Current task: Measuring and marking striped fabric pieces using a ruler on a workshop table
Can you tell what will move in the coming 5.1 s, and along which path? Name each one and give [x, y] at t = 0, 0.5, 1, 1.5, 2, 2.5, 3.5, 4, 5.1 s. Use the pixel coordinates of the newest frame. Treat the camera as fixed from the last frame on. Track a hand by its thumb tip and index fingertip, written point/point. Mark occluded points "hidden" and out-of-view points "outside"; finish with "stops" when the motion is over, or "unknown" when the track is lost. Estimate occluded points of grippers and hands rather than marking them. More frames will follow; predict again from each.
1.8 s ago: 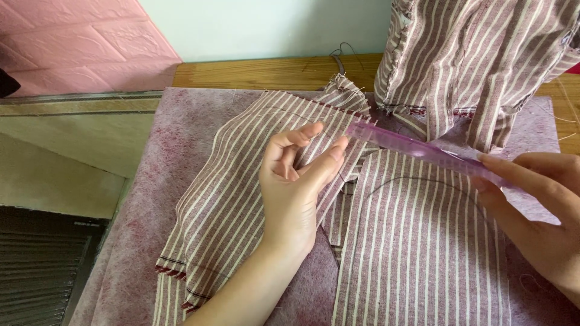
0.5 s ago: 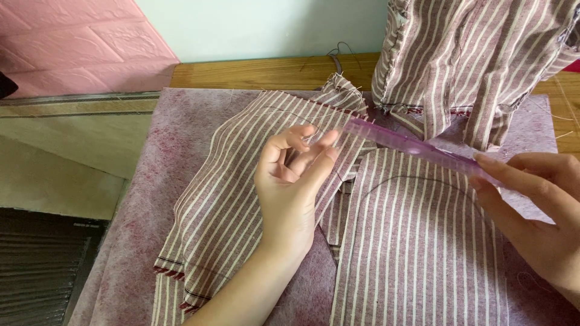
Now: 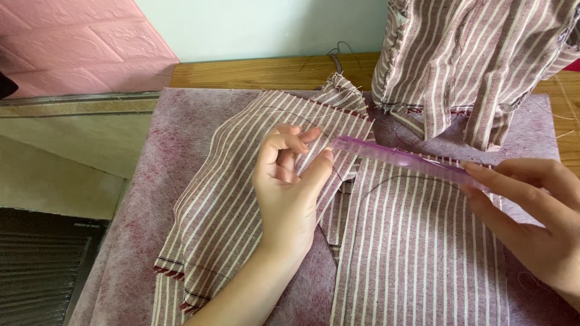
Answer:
translucent purple plastic ruler: [464, 177] [463, 175] [468, 169] [468, 171] [477, 162] [467, 181] [475, 178] [486, 196] [480, 204]
left hand: [329, 157]/[304, 156] [334, 161]/[316, 158] [324, 148]/[300, 130] [326, 146]/[297, 130] [331, 151]/[309, 139] [341, 155]/[334, 132] [356, 160]/[353, 140] [393, 207]/[400, 185] [391, 213]/[393, 180]
right hand: [468, 187]/[475, 166] [469, 186]/[472, 167] [472, 183]/[480, 158] [474, 186]/[489, 160] [483, 179]/[497, 151] [454, 197]/[467, 165] [468, 186]/[465, 172] [453, 205]/[442, 186] [441, 223]/[435, 176]

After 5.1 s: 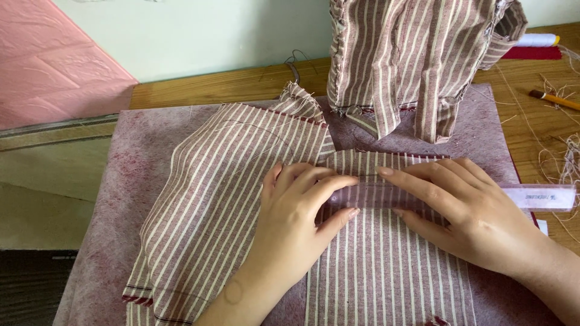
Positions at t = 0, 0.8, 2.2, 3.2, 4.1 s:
translucent purple plastic ruler: [433, 196] [423, 195] [407, 200] stops
left hand: [354, 213]/[351, 181] [353, 205]/[352, 165] [366, 223]/[384, 186] [370, 224]/[381, 189] [369, 227]/[381, 189]
right hand: [403, 217]/[389, 173] [400, 215]/[394, 167] [393, 228]/[399, 164] [409, 216]/[395, 182] [402, 225]/[393, 183]

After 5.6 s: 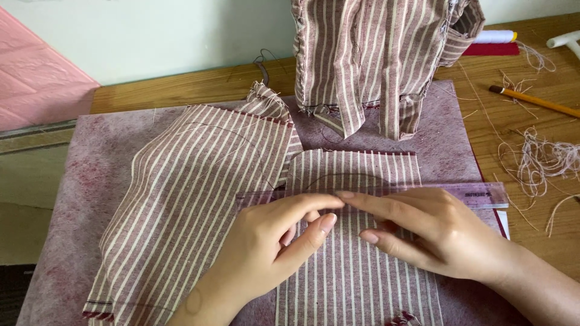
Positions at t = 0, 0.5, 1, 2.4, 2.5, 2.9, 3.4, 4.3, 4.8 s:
left hand: [329, 226]/[341, 205] [330, 229]/[341, 218] [331, 226]/[342, 217] [355, 258]/[343, 231] [354, 258]/[342, 231] [354, 257]/[344, 231] [358, 256]/[344, 234] [278, 247]/[289, 215] [291, 225]/[295, 228]
right hand: [367, 244]/[349, 195] [383, 215]/[368, 227] [380, 228]/[371, 220] [366, 248]/[345, 233] [359, 257]/[347, 236] [420, 299]/[351, 242] [408, 264]/[349, 245] [364, 260]/[364, 243] [364, 257]/[364, 243]

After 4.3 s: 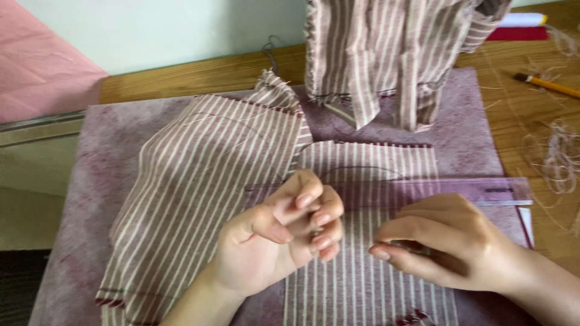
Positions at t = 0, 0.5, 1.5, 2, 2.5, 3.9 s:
translucent purple plastic ruler: [388, 194] [388, 194] [388, 194] [390, 192] [420, 189] [401, 208]
left hand: [286, 242]/[298, 210] [300, 221]/[304, 223] [345, 227]/[348, 208] [331, 219]/[332, 182] [334, 214]/[334, 182] [377, 263]/[372, 217]
right hand: [375, 258]/[375, 240] [375, 254]/[375, 240] [365, 222]/[352, 192] [366, 218]/[356, 193] [390, 217]/[361, 193] [370, 248]/[356, 229]

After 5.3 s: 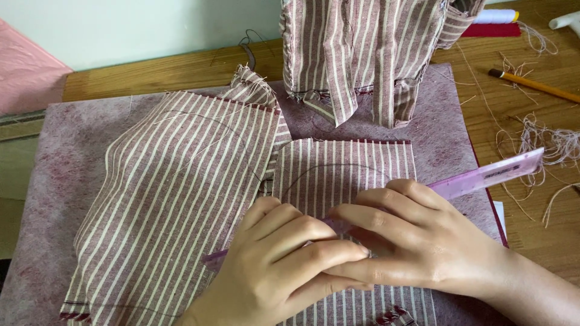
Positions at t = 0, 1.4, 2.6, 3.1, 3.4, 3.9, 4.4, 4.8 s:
left hand: [370, 285]/[357, 248] [372, 288]/[352, 247] [318, 242]/[314, 216] [330, 264]/[330, 234] [327, 265]/[334, 240] [327, 265]/[335, 246] [335, 265]/[335, 243] [329, 261]/[334, 242]
right hand: [350, 267]/[329, 262] [357, 265]/[340, 256] [372, 235]/[337, 227] [368, 249]/[340, 245] [371, 252]/[340, 248] [371, 256]/[339, 254] [364, 253]/[340, 255] [360, 253]/[339, 255]

